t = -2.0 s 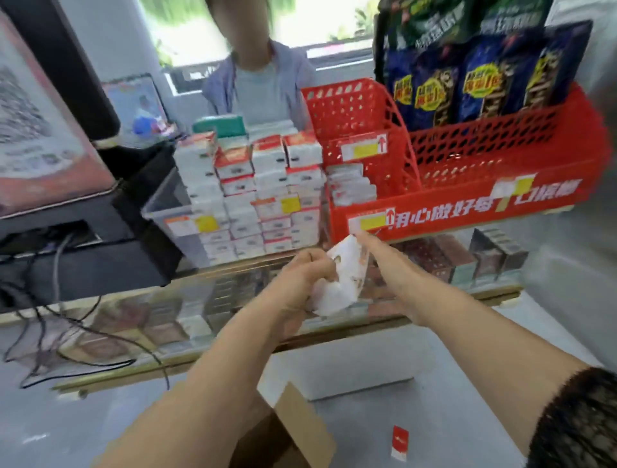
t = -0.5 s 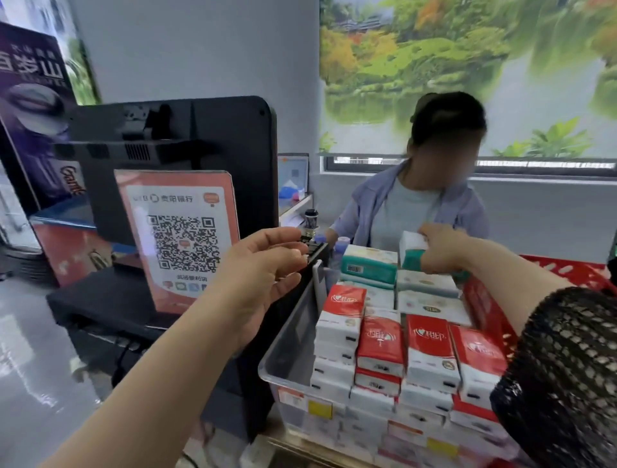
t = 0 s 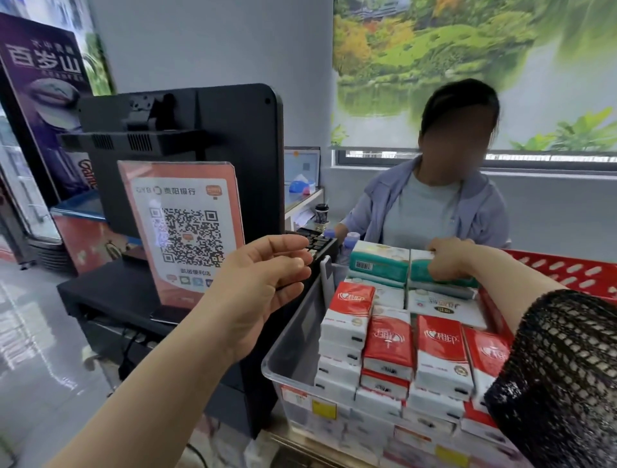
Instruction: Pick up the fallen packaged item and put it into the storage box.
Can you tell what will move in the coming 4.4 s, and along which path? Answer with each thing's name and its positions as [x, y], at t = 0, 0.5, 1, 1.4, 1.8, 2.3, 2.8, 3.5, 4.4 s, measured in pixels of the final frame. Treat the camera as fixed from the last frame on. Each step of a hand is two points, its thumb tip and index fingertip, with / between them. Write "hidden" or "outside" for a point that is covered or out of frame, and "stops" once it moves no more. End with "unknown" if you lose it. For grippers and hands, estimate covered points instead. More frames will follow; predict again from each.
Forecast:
left hand: [302, 262]/[313, 247] [317, 271]/[326, 253] [371, 403]/[386, 382] outside outside outside outside outside outside
right hand: [433, 269]/[429, 257] [443, 266]/[440, 229] [487, 323]/[463, 305] outside outside outside outside outside unknown

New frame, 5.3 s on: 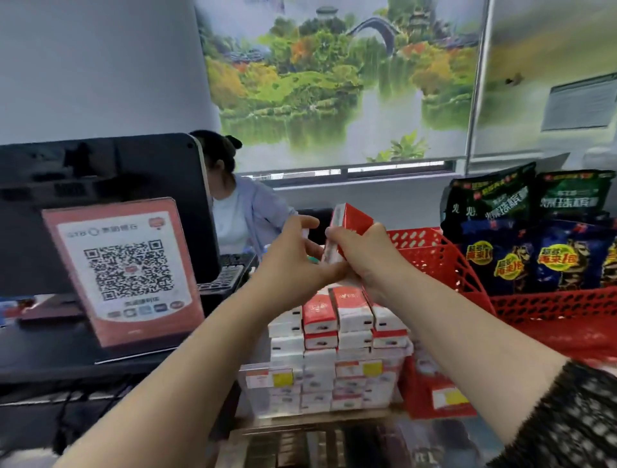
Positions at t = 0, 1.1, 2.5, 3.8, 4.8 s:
red and white pocket tissue pack: [347, 232] [315, 296] stops
left hand: [351, 262]/[320, 220] [275, 264]/[272, 253] [280, 294]/[283, 295] [283, 293]/[283, 296] [284, 296]/[290, 298]
right hand: [324, 231]/[349, 229] [319, 281]/[319, 272] [335, 272]/[329, 259] [382, 288]/[384, 279] [341, 289]/[336, 279]

